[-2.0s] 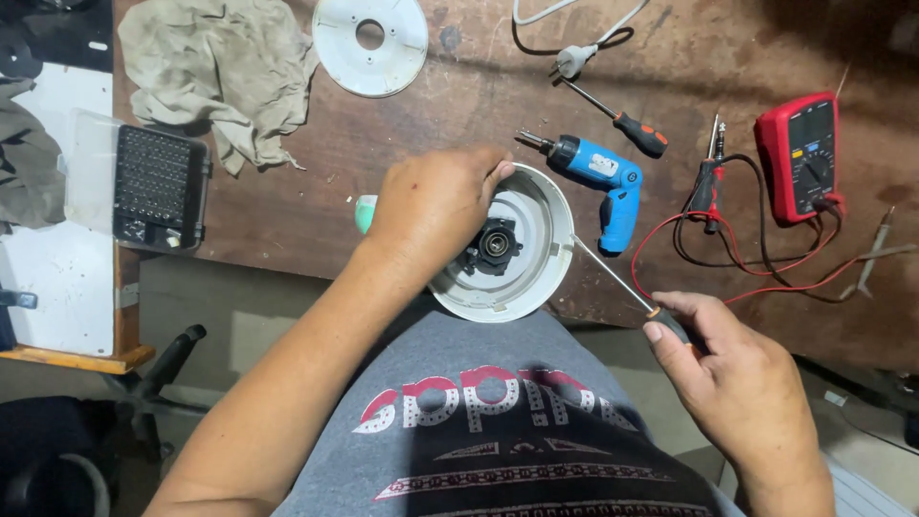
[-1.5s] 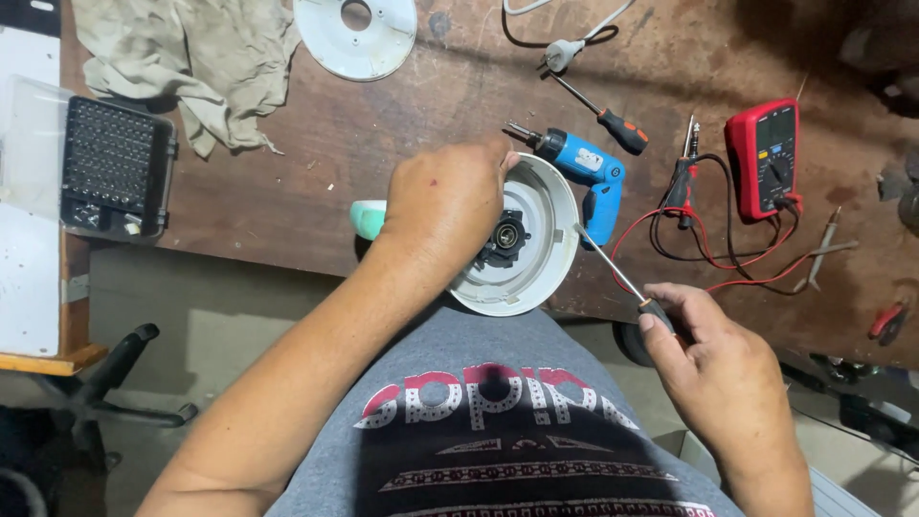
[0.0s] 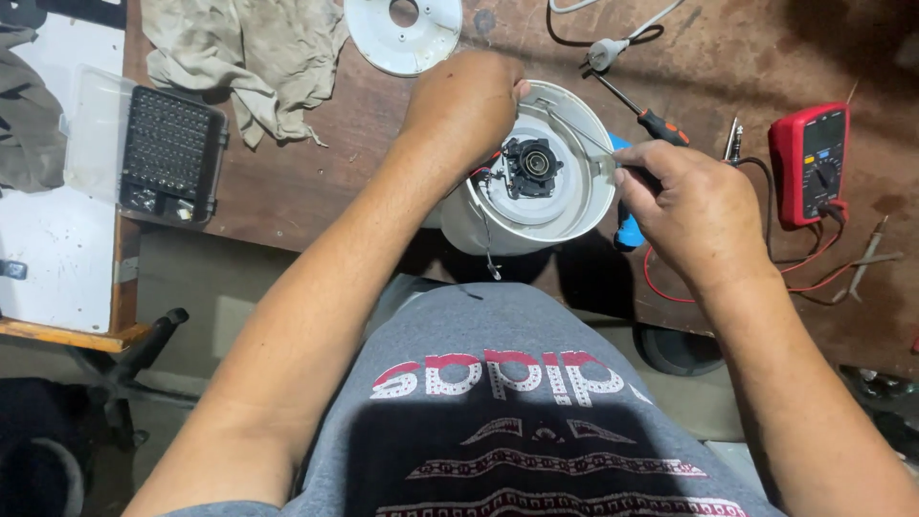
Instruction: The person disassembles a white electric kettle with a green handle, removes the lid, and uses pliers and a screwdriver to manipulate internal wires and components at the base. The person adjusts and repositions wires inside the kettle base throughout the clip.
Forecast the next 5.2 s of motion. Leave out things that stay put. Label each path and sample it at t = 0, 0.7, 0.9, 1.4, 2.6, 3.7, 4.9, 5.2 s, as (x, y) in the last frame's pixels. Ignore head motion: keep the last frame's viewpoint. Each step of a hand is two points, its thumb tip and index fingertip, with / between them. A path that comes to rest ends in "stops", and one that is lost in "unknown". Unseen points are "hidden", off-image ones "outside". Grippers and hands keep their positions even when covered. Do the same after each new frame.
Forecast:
white electric kettle with green handle: (527, 174) (527, 197) (531, 194) (536, 194) (540, 217) (537, 220) (539, 210) (534, 207)
long screwdriver with black and orange handle: (606, 152) (611, 168) (608, 162) (611, 167) (621, 193) (623, 158) (663, 192) (633, 218)
left hand: (519, 85)/(502, 115) (523, 122)/(510, 131) (532, 117)/(513, 131) (507, 125)/(514, 139) (556, 133)/(530, 144) (518, 146)/(519, 160) (484, 158)/(502, 146) (548, 132)/(566, 92)
right hand: (621, 179)/(618, 161) (637, 195)/(637, 177) (633, 189)/(639, 185) (635, 184)/(631, 177) (646, 221)/(647, 208) (647, 162)/(649, 149) (699, 230)/(702, 201) (651, 254)/(646, 222)

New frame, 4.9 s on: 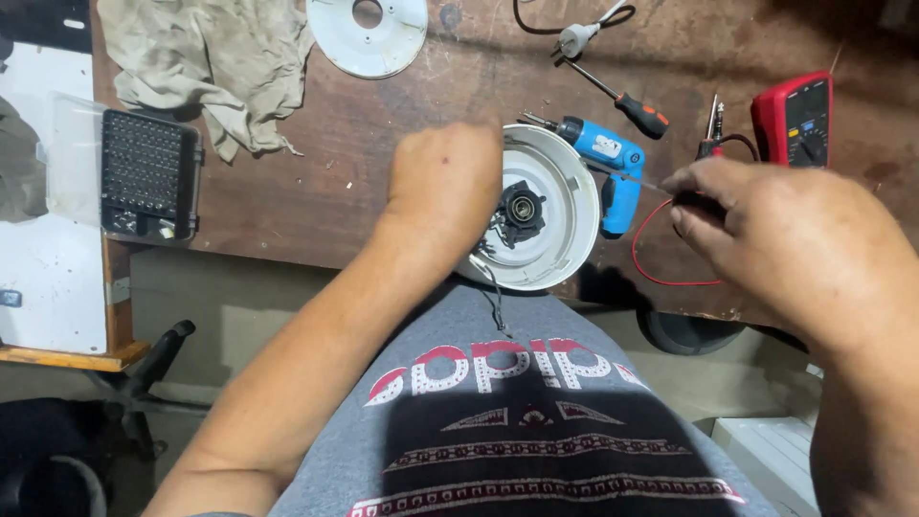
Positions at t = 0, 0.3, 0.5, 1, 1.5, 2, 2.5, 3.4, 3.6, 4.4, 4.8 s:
white electric kettle with green handle: (524, 210) (518, 208) (525, 206) (547, 210) (553, 215) (550, 225) (544, 219) (536, 160) (533, 154) (547, 186) (544, 170)
long screwdriver with black and orange handle: (646, 185) (618, 214) (623, 215) (629, 232) (632, 238) (635, 241) (608, 231) (640, 162) (617, 136) (607, 145) (626, 140)
left hand: (465, 161)/(483, 148) (527, 131)/(543, 89) (531, 127)/(547, 134) (507, 149)/(566, 128) (518, 151)/(568, 136) (518, 159)/(568, 139) (507, 154)/(560, 127) (519, 79)/(555, 75) (503, 86)/(543, 76) (545, 102)/(554, 109) (517, 99)/(551, 101)
right hand: (683, 223)/(686, 193) (637, 249)/(631, 217) (637, 251)/(636, 221) (640, 265)/(646, 251) (641, 270)/(642, 247) (649, 268)/(644, 246) (624, 276)/(620, 244) (663, 205)/(656, 175) (633, 169)/(630, 140) (622, 164)/(610, 141) (651, 173)/(637, 144)

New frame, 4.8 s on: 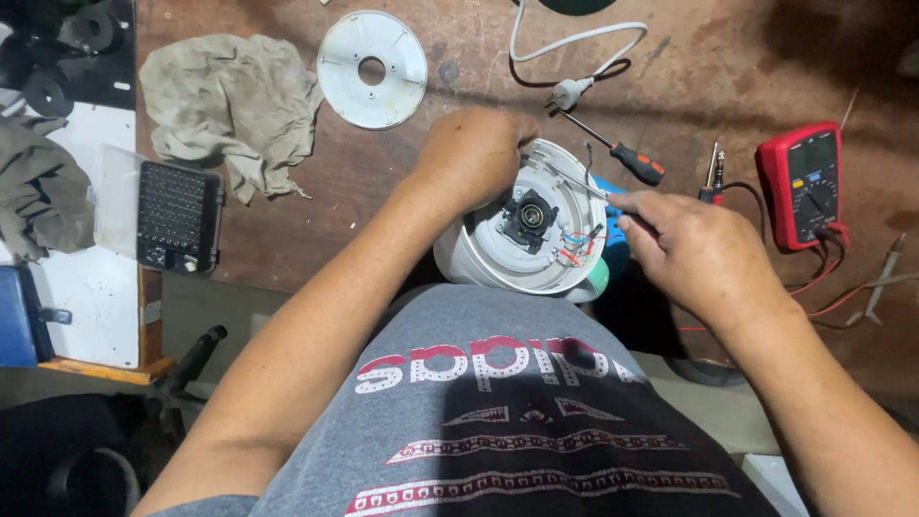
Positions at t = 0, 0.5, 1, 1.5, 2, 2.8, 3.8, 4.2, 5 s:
white electric kettle with green handle: (524, 221) (531, 215) (532, 217) (525, 217) (525, 219) (485, 224) (486, 261) (479, 251) (481, 227)
long screwdriver with black and orange handle: (603, 195) (601, 184) (601, 186) (592, 172) (585, 161) (588, 282) (552, 248) (548, 245) (538, 207)
left hand: (497, 156)/(532, 155) (505, 153)/(527, 155) (515, 151)/(520, 156) (501, 155)/(514, 156) (501, 160)/(513, 163) (407, 212)/(424, 174) (491, 191)/(493, 196) (478, 183)/(487, 191) (480, 158)/(488, 177)
right hand: (627, 228)/(614, 199) (629, 214)/(616, 191) (627, 205)/(611, 188) (616, 191)/(603, 175) (656, 193)/(646, 184) (611, 321)/(599, 287) (570, 280)/(559, 254) (565, 286)/(559, 250) (560, 239)/(549, 216)

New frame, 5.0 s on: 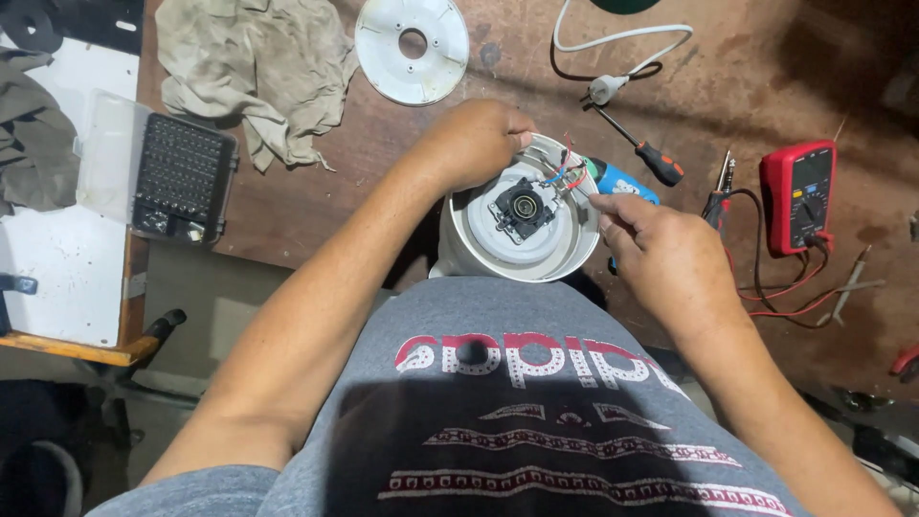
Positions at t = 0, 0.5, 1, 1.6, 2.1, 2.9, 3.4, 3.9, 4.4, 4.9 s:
white electric kettle with green handle: (521, 210) (519, 210) (524, 221) (526, 207) (525, 207) (528, 216) (559, 228) (573, 224) (575, 222) (568, 217)
long screwdriver with black and orange handle: (583, 192) (587, 179) (596, 194) (594, 173) (597, 163) (644, 261) (644, 238) (653, 235) (653, 225) (644, 210)
left hand: (530, 140)/(533, 160) (529, 136)/(517, 163) (543, 145)/(526, 165) (542, 133)/(532, 156) (540, 136)/(532, 157) (537, 139)/(524, 162) (616, 162)/(622, 149) (666, 132)/(601, 133) (641, 139)/(594, 160) (628, 143)/(594, 143)
right hand: (605, 225)/(592, 202) (637, 223)/(601, 190) (638, 233)/(616, 203) (625, 201)/(611, 181) (637, 190)/(618, 171) (674, 306)/(656, 271) (663, 289)/(654, 248) (667, 270)/(657, 239) (664, 266)/(658, 231) (667, 240)/(650, 216)

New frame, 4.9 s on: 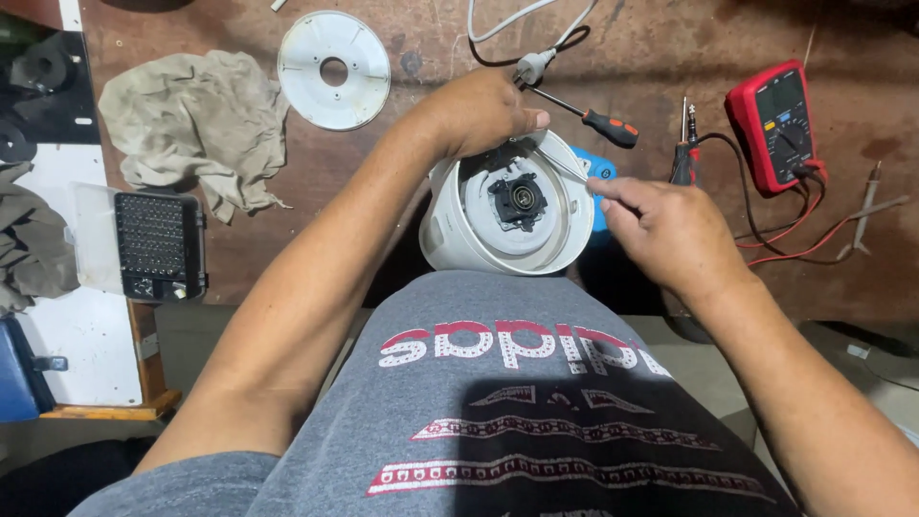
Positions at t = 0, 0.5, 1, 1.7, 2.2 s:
left hand: (548, 117)/(520, 124) (545, 121)/(513, 150) (547, 121)/(503, 142) (539, 129)/(507, 150) (545, 138)/(516, 157)
right hand: (612, 207)/(591, 185) (613, 198)/(593, 181) (610, 225)/(601, 190) (618, 197)/(600, 179) (599, 195)/(583, 181)

